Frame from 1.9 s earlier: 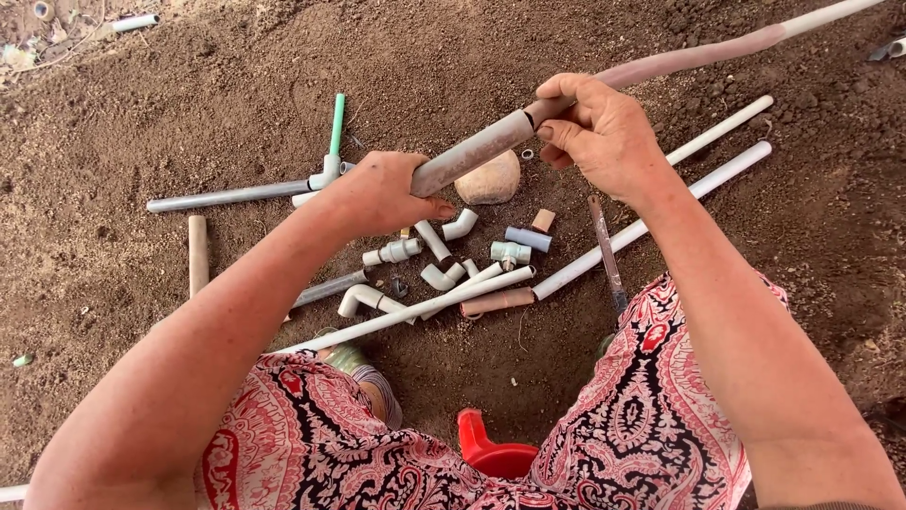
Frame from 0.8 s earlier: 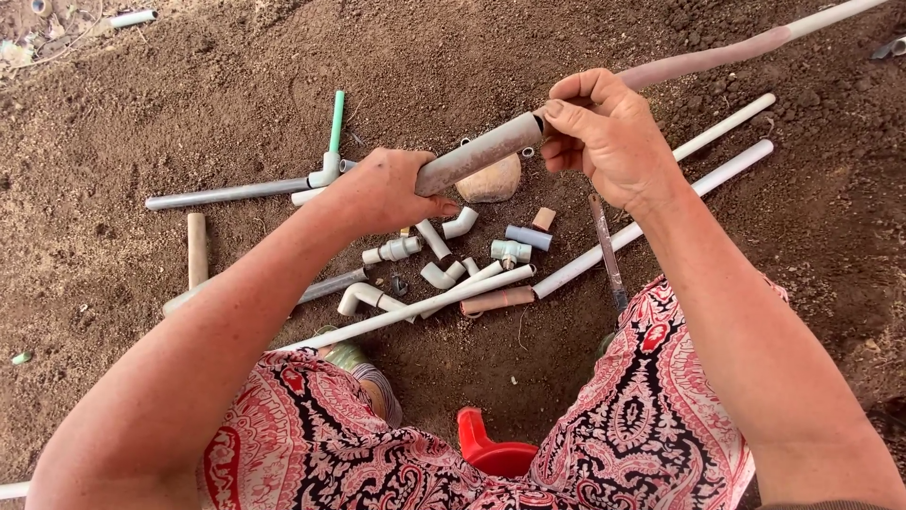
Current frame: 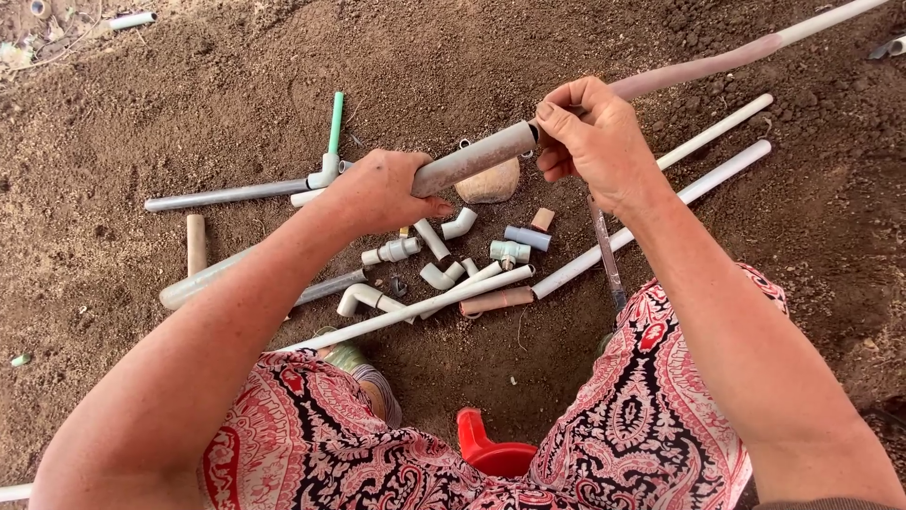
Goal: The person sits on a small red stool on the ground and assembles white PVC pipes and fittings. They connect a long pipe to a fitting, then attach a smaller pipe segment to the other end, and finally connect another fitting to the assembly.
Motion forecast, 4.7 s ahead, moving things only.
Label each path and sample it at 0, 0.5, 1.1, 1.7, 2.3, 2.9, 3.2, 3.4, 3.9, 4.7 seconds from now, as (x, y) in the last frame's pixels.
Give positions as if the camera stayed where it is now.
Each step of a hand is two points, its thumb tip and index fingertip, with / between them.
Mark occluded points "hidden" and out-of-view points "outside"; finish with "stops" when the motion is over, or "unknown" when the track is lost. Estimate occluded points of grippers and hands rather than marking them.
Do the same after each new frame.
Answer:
thick grey PVC pipe: (442, 171) (438, 170) (437, 171) (424, 167) (430, 165) (441, 159) (440, 161) (443, 159) (464, 161) (269, 253)
long bent pink pipe with white extension: (701, 67) (701, 64) (700, 66) (706, 66) (713, 56) (718, 41) (719, 34) (723, 35) (714, 48) (689, 58)
left hand: (450, 213)/(431, 200) (449, 209)/(426, 197) (444, 208)/(426, 196) (435, 191)/(416, 177) (440, 191)/(418, 176) (455, 192)/(434, 178) (452, 193)/(432, 181) (448, 184)/(429, 168) (475, 195)/(458, 138) (490, 181)/(467, 166)
right hand: (541, 116)/(548, 114) (542, 113)/(548, 108) (541, 116)/(543, 111) (536, 119)/(543, 114) (536, 111)/(537, 106) (544, 81)/(543, 98) (537, 91)/(543, 95) (540, 94)/(542, 92) (520, 102)/(535, 109) (474, 133)/(489, 150)

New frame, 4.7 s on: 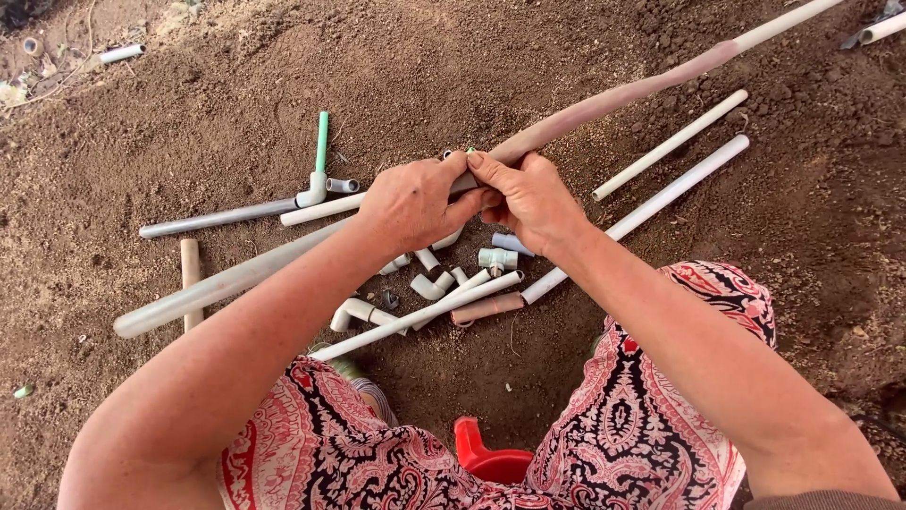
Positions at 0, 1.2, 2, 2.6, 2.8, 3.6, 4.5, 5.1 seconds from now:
thick grey PVC pipe: (269, 265) (468, 159) (472, 160) (466, 159) (493, 174) (487, 182) (511, 191) (489, 185)
long bent pink pipe with white extension: (662, 81) (657, 66) (663, 62) (657, 71) (679, 67) (664, 68) (691, 68) (648, 77)
left hand: (482, 195)/(460, 181) (494, 170)/(473, 165) (502, 167)/(473, 167) (488, 165)/(469, 174) (515, 176)/(498, 183) (511, 188)/(485, 197) (535, 196)/(515, 207) (515, 191)/(493, 202)
right hand: (466, 150)/(481, 166) (494, 129)/(504, 123) (492, 122)/(504, 124) (532, 87)/(524, 117) (614, 53)/(604, 72) (562, 82)/(559, 105) (661, 44)/(645, 68) (573, 77)/(571, 106)

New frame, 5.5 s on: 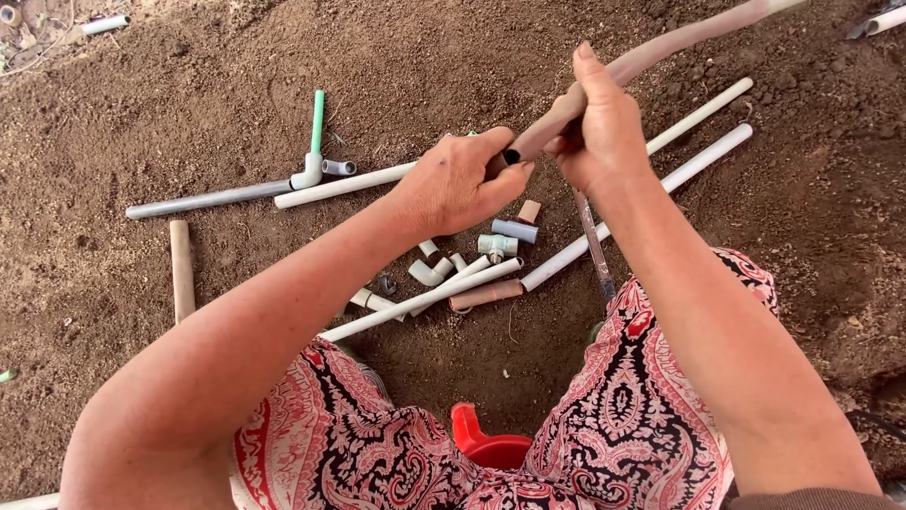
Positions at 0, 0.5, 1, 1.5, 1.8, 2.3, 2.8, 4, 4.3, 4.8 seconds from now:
thick grey PVC pipe: (495, 164) (494, 167) (483, 165) (488, 169) (493, 169) (486, 175) (495, 170) (466, 160) (479, 174) (478, 167)
long bent pink pipe with white extension: (651, 51) (640, 47) (641, 56) (640, 46) (642, 47) (641, 43) (650, 31) (641, 49) (638, 44) (633, 39)
left hand: (524, 170)/(500, 181) (523, 171)/(497, 181) (518, 169)/(496, 169) (527, 175)/(497, 166) (530, 182)/(504, 166) (512, 201)/(501, 183) (502, 209)/(504, 176) (492, 189)/(454, 179) (499, 208)/(464, 191) (505, 191)/(472, 182)
right hand: (571, 51)/(569, 84) (543, 76)/(554, 97) (536, 77)/(537, 110) (528, 91)/(542, 101) (540, 66)/(547, 92) (544, 74)/(564, 101) (570, 42)/(584, 73) (543, 72)/(563, 104) (540, 70)/(555, 106) (543, 80)/(562, 96)

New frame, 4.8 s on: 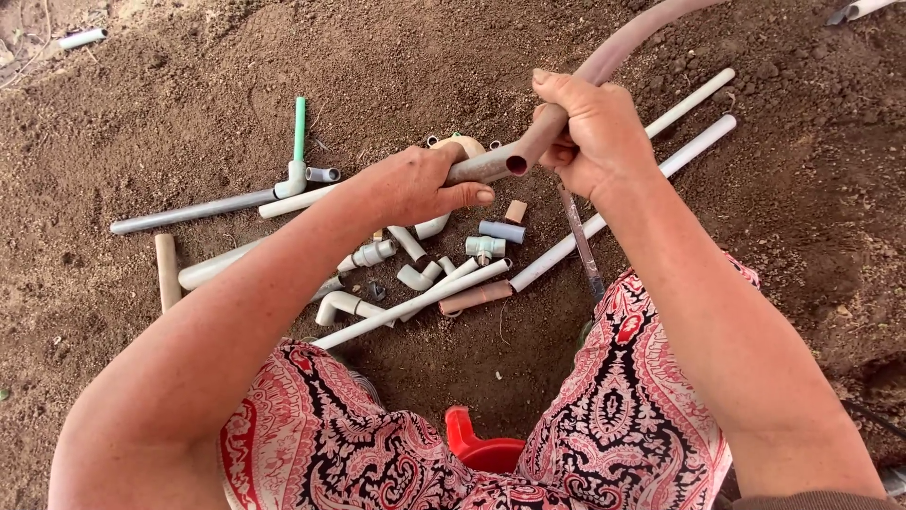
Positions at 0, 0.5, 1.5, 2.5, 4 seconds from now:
thick grey PVC pipe: (467, 171) (463, 172) (470, 171) (442, 165) (328, 182)
long bent pink pipe with white extension: (616, 47) (629, 52) (607, 53) (652, 60) outside
left hand: (494, 195)/(462, 186) (489, 201)/(456, 187) (493, 203)/(464, 183) (469, 194)/(434, 179) (347, 216)/(322, 190)
right hand: (530, 86)/(548, 102) (536, 92)/(556, 110) (519, 76)/(526, 111) (536, 97)/(551, 120) (491, 13)/(502, 24)

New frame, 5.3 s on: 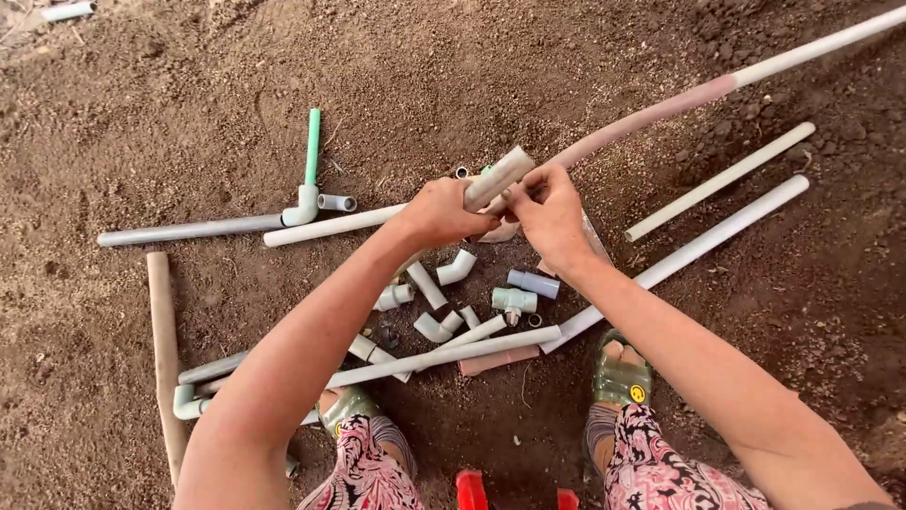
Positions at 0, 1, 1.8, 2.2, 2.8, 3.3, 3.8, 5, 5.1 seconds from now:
thick grey PVC pipe: (488, 186) (420, 209) (459, 214) (466, 214) (468, 213) (472, 210) (471, 227) (333, 260) (359, 250)
long bent pink pipe with white extension: (672, 105) (693, 88) (595, 117) (589, 121) (585, 126) (580, 129) (590, 142) (550, 165) (549, 163)
left hand: (500, 228)/(477, 225) (430, 238)/(416, 220) (469, 245)/(445, 222) (475, 242)/(454, 218) (481, 240)/(457, 223) (481, 235)/(458, 219) (484, 251)/(461, 230) (446, 258)/(426, 234) (445, 259)/(420, 254)
right hand: (506, 187)/(518, 186) (600, 121)/(589, 138) (517, 160)/(522, 163) (511, 163)/(516, 166) (504, 167)/(509, 165) (505, 170)/(513, 165) (486, 193)/(498, 188) (449, 233)/(447, 232) (462, 224)/(461, 232)

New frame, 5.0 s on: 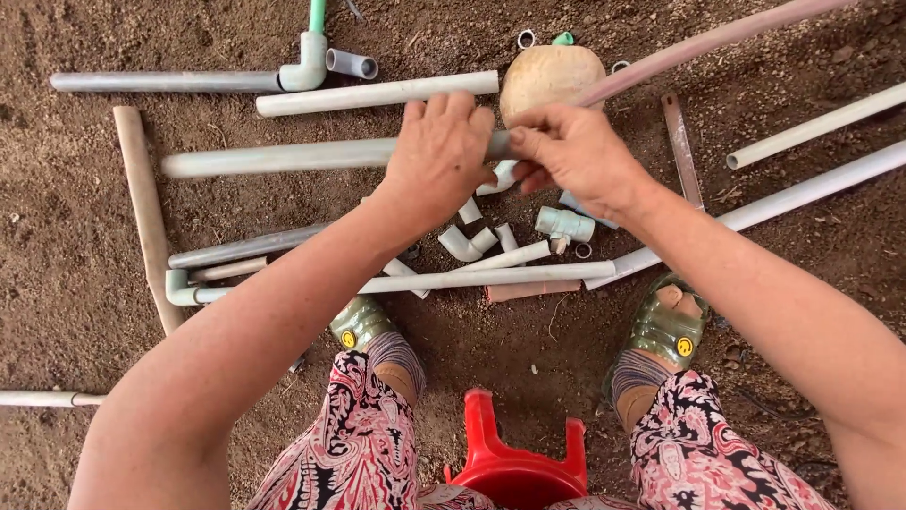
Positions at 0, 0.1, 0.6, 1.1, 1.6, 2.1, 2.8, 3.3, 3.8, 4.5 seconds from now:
thick grey PVC pipe: (347, 154) (380, 144) (329, 148) (268, 169) (292, 167) stops
long bent pink pipe with white extension: (694, 47) (691, 44) (704, 39) (662, 119) (664, 134) (657, 136) (631, 140) (682, 112) (745, 94) (752, 102)
long white PVC pipe with elbow: (403, 282) (403, 282) (403, 282) (403, 282) (403, 282) (384, 289) (344, 288) (411, 244) (391, 221) (360, 235)
left hand: (496, 171)/(474, 135) (496, 172)/(463, 162) (406, 143)/(423, 162) (362, 155)/(375, 168) (477, 241)/(475, 235) (522, 281)/(511, 264) (431, 294)/(415, 270) (411, 259)/(402, 247) (391, 237)/(382, 219) (388, 167)/(385, 138)
right hand: (511, 138)/(506, 135) (530, 127)/(526, 138) (522, 138)/(523, 114) (505, 196)/(502, 164) (506, 221)/(500, 188) (513, 226)/(510, 191) (515, 215)/(509, 185) (564, 172)/(562, 147) (620, 147)/(618, 119) (623, 159)/(628, 119)

